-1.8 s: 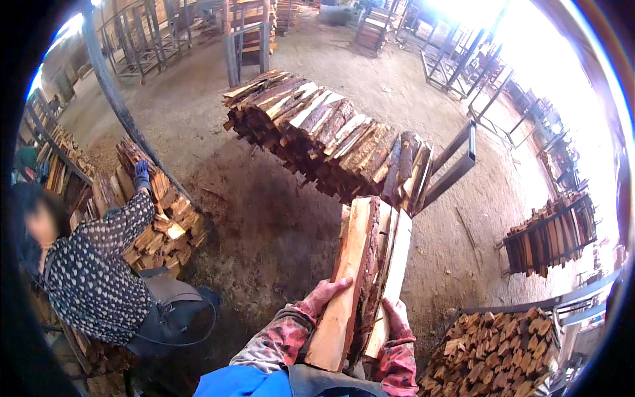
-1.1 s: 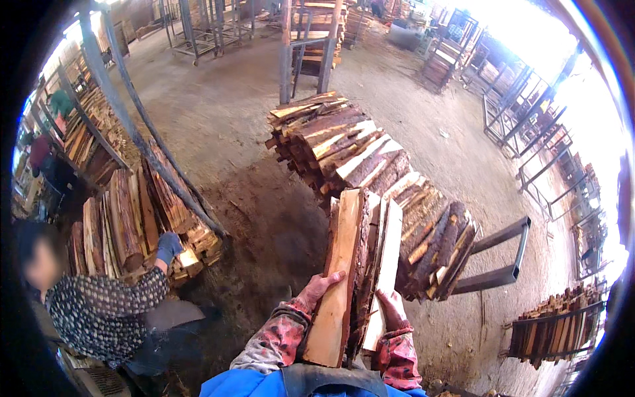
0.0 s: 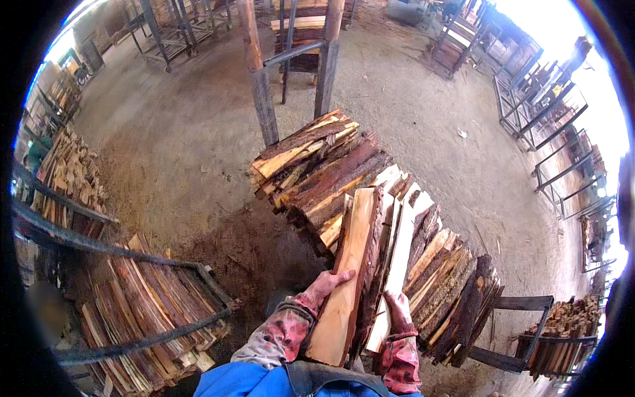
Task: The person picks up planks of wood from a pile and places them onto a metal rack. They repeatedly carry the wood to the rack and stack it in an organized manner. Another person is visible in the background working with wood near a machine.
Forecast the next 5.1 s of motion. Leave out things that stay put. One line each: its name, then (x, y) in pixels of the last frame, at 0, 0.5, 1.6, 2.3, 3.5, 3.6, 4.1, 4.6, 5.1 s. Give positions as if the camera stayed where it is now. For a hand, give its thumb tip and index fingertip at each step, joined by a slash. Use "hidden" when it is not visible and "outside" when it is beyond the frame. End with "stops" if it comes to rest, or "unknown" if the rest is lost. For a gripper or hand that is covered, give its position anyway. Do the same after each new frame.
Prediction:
bundle of split wood planks: (364, 273) (351, 213) (318, 147) (305, 143) hidden hidden hidden hidden hidden
left hand: (354, 272)/(352, 276) (338, 205)/(339, 210) (300, 143)/(287, 127) (263, 253)/(251, 242) (372, 297)/(373, 292) (376, 311)/(376, 307) (394, 341)/(389, 331) (404, 380)/(403, 375) outside
right hand: (386, 291)/(383, 291) (363, 240)/(364, 240) (305, 178)/(326, 173) (324, 316)/(331, 316) (324, 374)/(319, 373) (323, 378)/(318, 376) outside outside outside

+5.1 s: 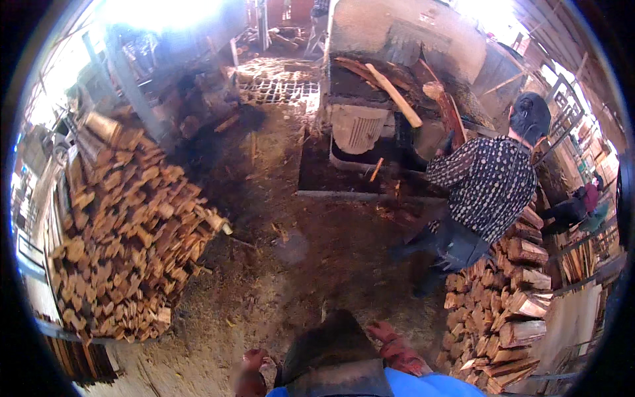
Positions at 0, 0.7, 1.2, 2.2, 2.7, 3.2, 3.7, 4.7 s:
pale narrow plank: (394, 94) (394, 94) (394, 94) (366, 80) (357, 70) (356, 83) (356, 86) (343, 66)
pale plank with knots: hidden hidden hidden (397, 82) (397, 82) (395, 79) (393, 86) (349, 75)
left hand: (261, 349)/(263, 351) (269, 304)/(268, 308) (278, 200)/(277, 204) (346, 133)/(344, 134) (358, 97)/(354, 102) (354, 102)/(348, 102) (354, 104)/(347, 106) (345, 95)/(339, 95)
right hand: (366, 329)/(370, 330) (378, 225)/(384, 225) (405, 150)/(418, 138) (374, 122)/(389, 112) (359, 104)/(362, 107) (391, 109)/(406, 100) (391, 111)/(402, 104) (388, 100)/(399, 92)

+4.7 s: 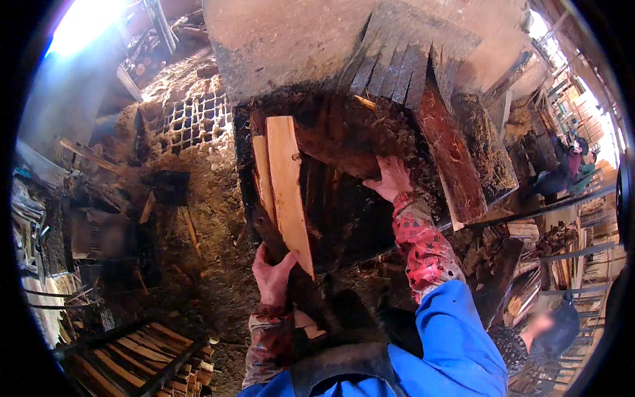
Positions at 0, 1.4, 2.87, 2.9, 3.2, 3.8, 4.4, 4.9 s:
pale narrow plank: (270, 203) (278, 180) (295, 200) (290, 202) (289, 202) (281, 213) hidden hidden
pale plank with knots: (289, 194) (301, 185) (319, 195) (315, 197) (317, 198) (311, 180) (316, 193) (319, 201)
reddish bark slab: (332, 149) (317, 176) hidden hidden hidden hidden hidden hidden
long orange plank with bark back: hidden hidden (408, 155) (402, 158) (389, 197) (299, 187) (297, 191) (298, 196)
left hand: (294, 251)/(281, 238) (304, 219)/(286, 208) (307, 218)/(284, 202) (306, 218)/(283, 203) (308, 219)/(286, 203) (291, 211)/(281, 205) (293, 210)/(277, 198) (302, 215)/(287, 200)
right hand: (365, 184)/(381, 156) (327, 245)/(333, 227) (413, 206)/(420, 199) (408, 209)/(414, 204) (386, 263)/(390, 259) (320, 267)/(327, 248) (295, 268)/(308, 244) (313, 272)/(322, 253)

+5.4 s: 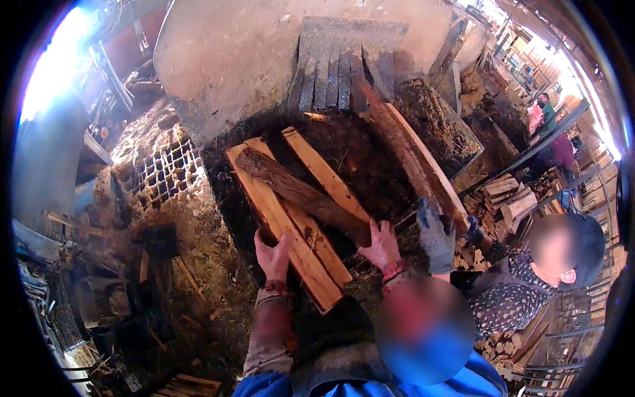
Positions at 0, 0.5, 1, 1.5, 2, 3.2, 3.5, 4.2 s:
pale plank with knots: (306, 226) (299, 214) (299, 211) (295, 205) (286, 204) hidden hidden hidden
brown bark slab: (306, 197) (313, 192) (328, 199) (328, 206) (302, 193) (300, 210) (300, 212) (295, 216)
thin pale plank: (325, 176) (325, 176) (325, 176) (292, 170) (261, 167) (318, 205) stops
dark narrow bark slab: hidden hidden hidden hidden hidden (324, 175) (331, 173) (304, 203)
right hand: (359, 250)/(373, 220) (354, 260)/(358, 242) (341, 273)/(361, 244) (332, 198)/(346, 187) (305, 212)/(317, 192) (357, 232)/(366, 205) (364, 227)/(375, 199) (348, 255)/(354, 238)

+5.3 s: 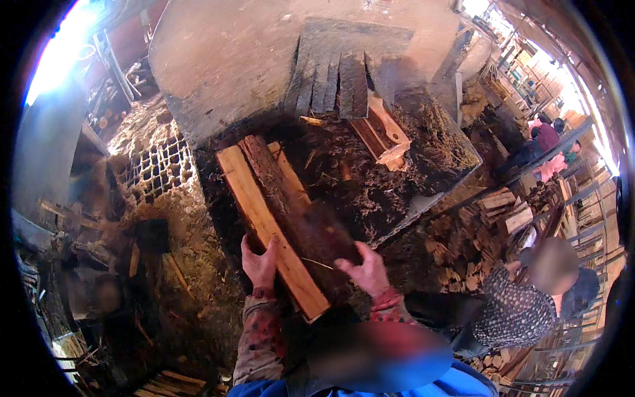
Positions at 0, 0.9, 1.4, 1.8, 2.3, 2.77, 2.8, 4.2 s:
short dark bark piece: (327, 236) (304, 251) (306, 256) (309, 255) (310, 252) (313, 250) (311, 250) hidden
rough bark slab with pale face: hidden hidden (292, 184) (292, 184) (292, 184) (279, 177) (278, 178) (287, 229)
right hand: (338, 262)/(349, 244) (309, 279)/(324, 253) (315, 281)/(325, 258) (333, 268)/(341, 250) (332, 210)/(340, 188) (332, 190)/(331, 166) (332, 189)/(332, 166) (320, 269)/(323, 248)

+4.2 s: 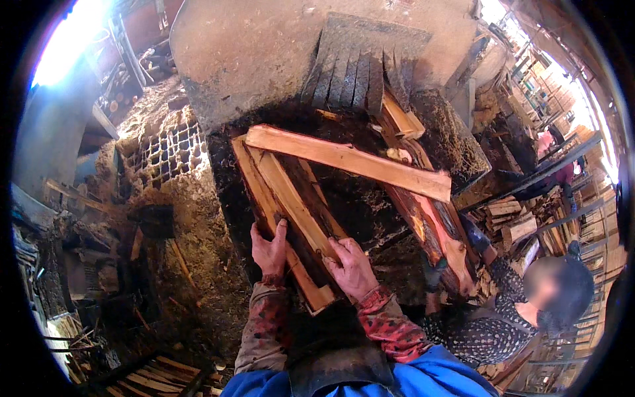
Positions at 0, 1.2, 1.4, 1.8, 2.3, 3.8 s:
pinkish long plank: (349, 161) (323, 191) (326, 192) (329, 198) stops
right hand: (328, 262)/(332, 240) (318, 208)/(326, 199) (323, 221)/(330, 205) (320, 258)/(333, 234) stops

